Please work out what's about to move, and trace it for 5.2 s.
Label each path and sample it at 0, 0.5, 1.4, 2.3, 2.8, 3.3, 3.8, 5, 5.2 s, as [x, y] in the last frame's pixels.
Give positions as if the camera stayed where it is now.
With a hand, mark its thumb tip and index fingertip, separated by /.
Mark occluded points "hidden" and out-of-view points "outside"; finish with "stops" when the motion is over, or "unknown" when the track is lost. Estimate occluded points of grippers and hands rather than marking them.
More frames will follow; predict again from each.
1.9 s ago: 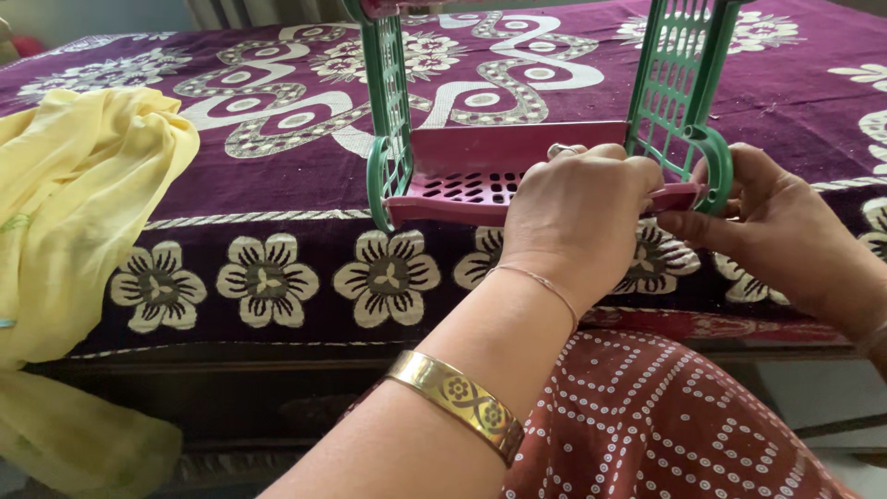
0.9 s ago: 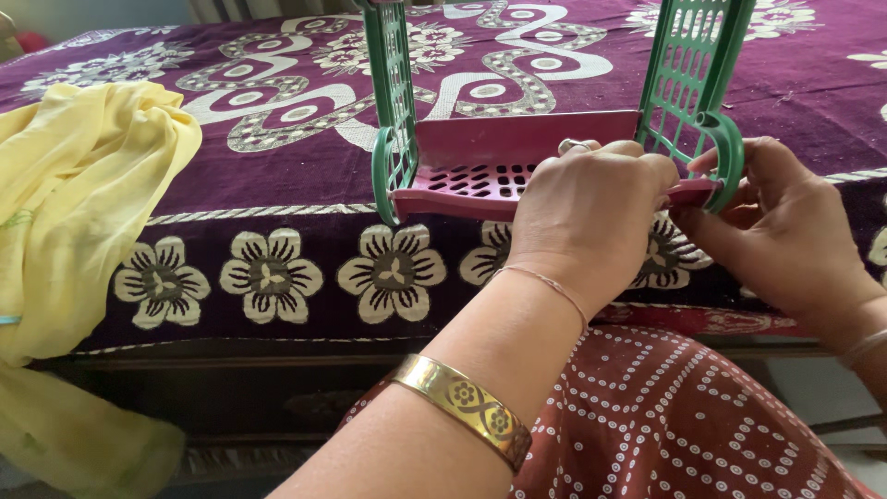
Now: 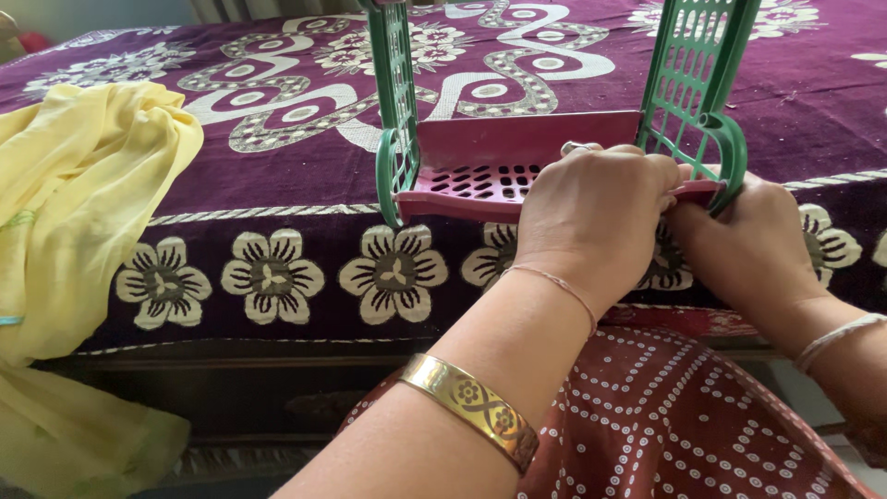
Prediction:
pink and green three-tier plastic rack: [549, 125] [547, 124] [550, 122] [544, 127] [561, 113] [563, 112] [552, 104] [557, 120] [561, 121]
left hand: [670, 188]/[680, 180] [673, 185]/[674, 180] [671, 177]/[671, 181] [664, 175]/[665, 176] [454, 133]/[401, 60] [382, 138]/[404, 153] [397, 101]/[419, 126] [374, 115]/[424, 131] [378, 113]/[431, 130]
right hand: [675, 202]/[683, 213] [670, 203]/[686, 202] [705, 192]/[740, 159] [697, 170]/[730, 174] [701, 196]/[706, 177] [689, 208]/[666, 197] [679, 124]/[657, 141] [664, 132]/[635, 156] [664, 138]/[632, 161]

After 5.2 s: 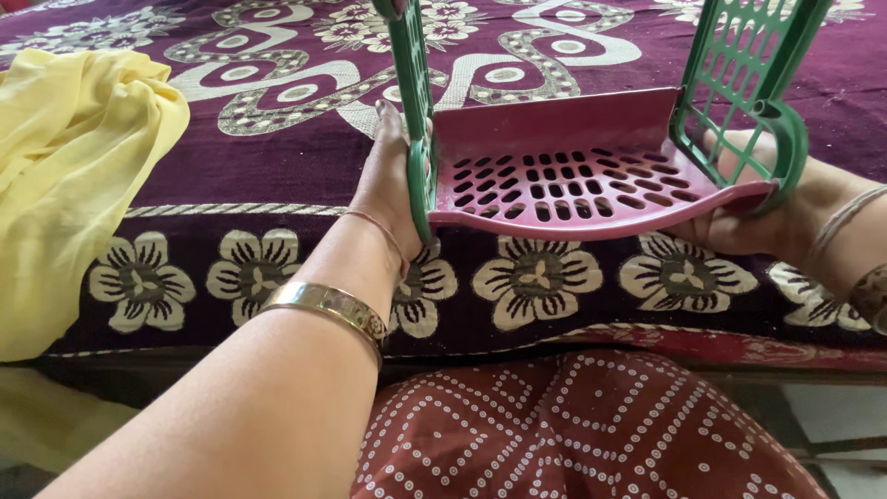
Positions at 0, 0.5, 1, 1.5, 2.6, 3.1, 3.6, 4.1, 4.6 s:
pink and green three-tier plastic rack: [589, 116] [576, 100] [588, 72] [563, 34] [568, 37] [562, 43] [554, 33] [554, 30] [571, 51]
left hand: [384, 101]/[441, 121] [351, 96]/[429, 140] [327, 90]/[337, 115] [677, 88]/[655, 93] [670, 123]/[636, 135] [664, 129]/[614, 144] [668, 123]/[604, 136] [624, 136]/[611, 145] [616, 133]/[613, 138]
right hand: [704, 138]/[665, 163] [696, 150]/[653, 174] [702, 160]/[689, 177] [689, 141]/[682, 157] [699, 121]/[675, 120] [692, 120]/[668, 127] [692, 125]/[668, 126] [685, 128]/[663, 131] [697, 128]/[679, 125]

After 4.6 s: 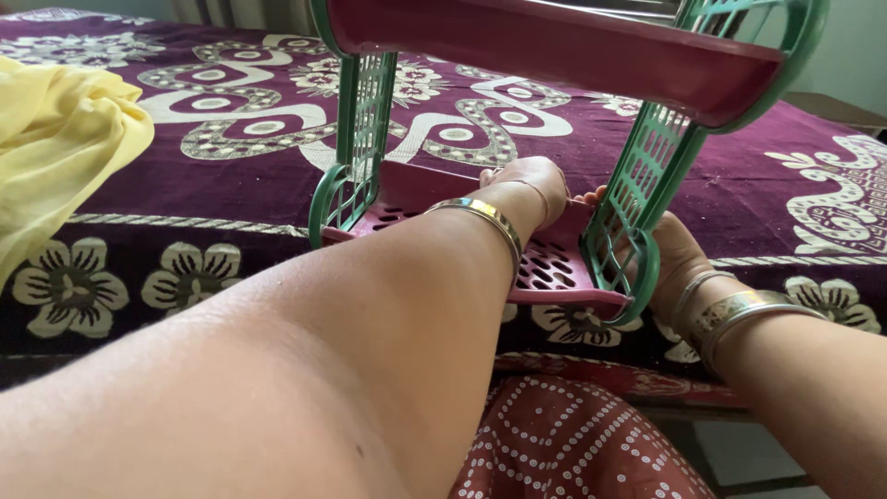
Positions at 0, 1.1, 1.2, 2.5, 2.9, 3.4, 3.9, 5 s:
pink and green three-tier plastic rack: [520, 125] [500, 129] [502, 126] [501, 123] [551, 78] [568, 120] [540, 112] [546, 110]
left hand: [553, 195]/[553, 199] [573, 196]/[578, 202] [576, 199]/[579, 200] [445, 83]/[325, 6] [414, 81]/[355, 102] outside outside outside
right hand: [616, 198]/[603, 194] [609, 189]/[590, 195] [610, 189]/[592, 194] [601, 208]/[591, 214] [770, 60]/[722, 55] outside outside outside

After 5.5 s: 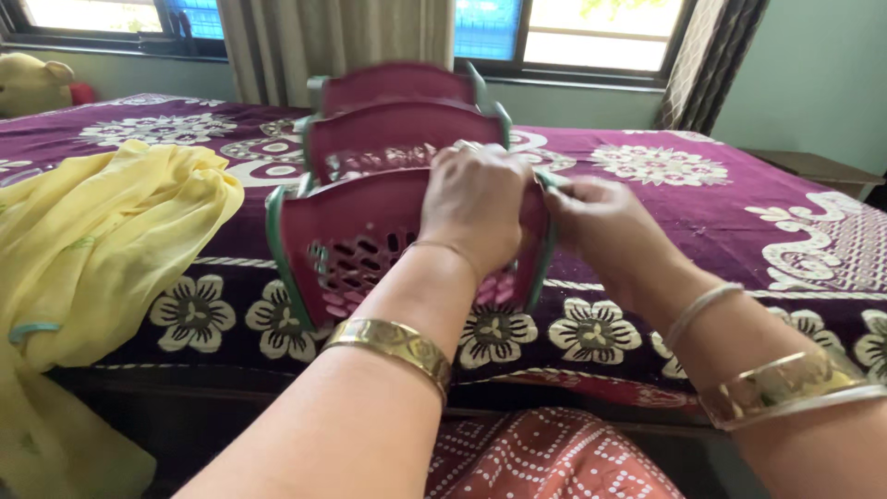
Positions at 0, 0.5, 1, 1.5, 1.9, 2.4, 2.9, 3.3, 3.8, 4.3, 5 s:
pink and green three-tier plastic rack: [409, 187] [407, 187] [429, 123] [489, 151] [491, 152] [490, 155] [488, 155] [493, 159] [510, 136] [518, 117] [527, 150]
left hand: [522, 204]/[530, 170] [532, 240]/[529, 191] [599, 122]/[562, 16] [606, 77]/[612, 58] [605, 95]/[623, 28] [623, 100]/[649, 41] [634, 96]/[642, 54] [629, 102]/[636, 53] [454, 201]/[423, 224] [429, 167]/[395, 113] [415, 202]/[402, 179]
right hand: [544, 184]/[532, 194] [549, 206]/[557, 225] [618, 36]/[644, 65] [638, 83]/[647, 68] [655, 94]/[661, 69] [677, 97]/[679, 75] [665, 96]/[674, 78] [660, 94]/[668, 82] [753, 70]/[767, 65] [615, 278]/[625, 257] [589, 232]/[583, 231]

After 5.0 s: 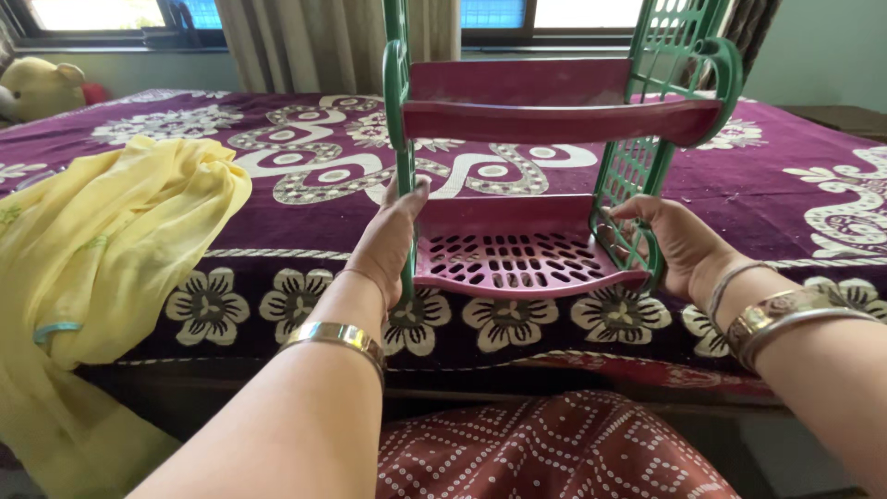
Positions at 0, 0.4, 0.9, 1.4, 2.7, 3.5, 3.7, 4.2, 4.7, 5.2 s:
pink and green three-tier plastic rack: [541, 128] [534, 145] [522, 182] [532, 155] [532, 141] [520, 133] [521, 124] [521, 116] [532, 127] [545, 133]
left hand: [424, 189]/[410, 166] [422, 182]/[420, 187] [437, 169]/[428, 172] [416, 168]/[366, 152] [621, 194]/[620, 195] [621, 205]/[614, 213] [629, 205]/[619, 206] [419, 201]/[401, 183] [418, 224]/[402, 197] [458, 196]/[448, 172]
right hand: [610, 213]/[604, 211] [607, 212]/[596, 195] [606, 204]/[628, 198] [606, 191]/[614, 190] [654, 196]/[675, 197] [641, 212]/[666, 213] [641, 216]/[665, 218] [621, 198]/[651, 157] [488, 266]/[498, 262] [641, 185]/[642, 189]

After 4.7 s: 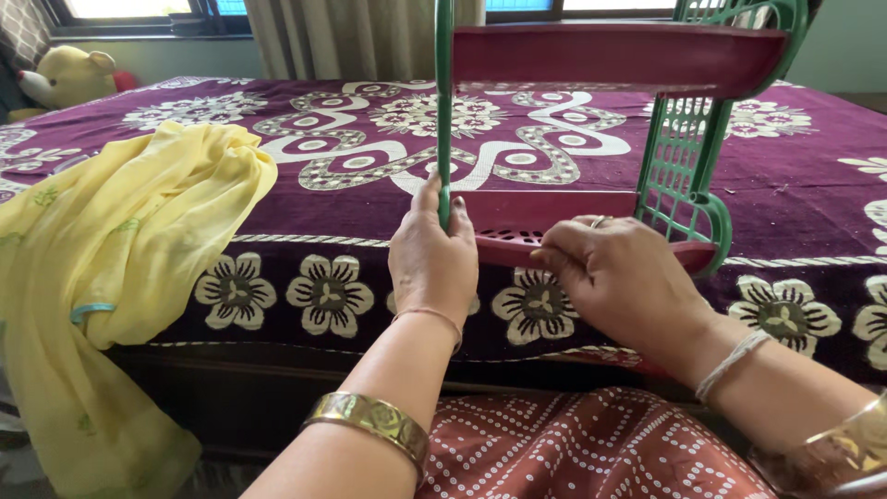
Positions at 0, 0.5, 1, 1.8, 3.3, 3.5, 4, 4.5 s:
pink and green three-tier plastic rack: [589, 104] [600, 111] [570, 102] [560, 84] [513, 23] [518, 29] [521, 48] [532, 12]
left hand: [459, 208]/[441, 180] [502, 179]/[492, 154] [585, 204]/[609, 183] [600, 191]/[607, 191] [567, 46]/[532, 85] [578, 43]/[541, 75] [579, 21]/[540, 26] [657, 34]/[629, 46]
right hand: [535, 253]/[544, 249] [701, 169]/[700, 174] [666, 163]/[660, 192] [674, 172]/[643, 183] [635, 35]/[616, 68] [635, 6]/[618, 53] outside/[614, 30] [692, 44]/[660, 66]

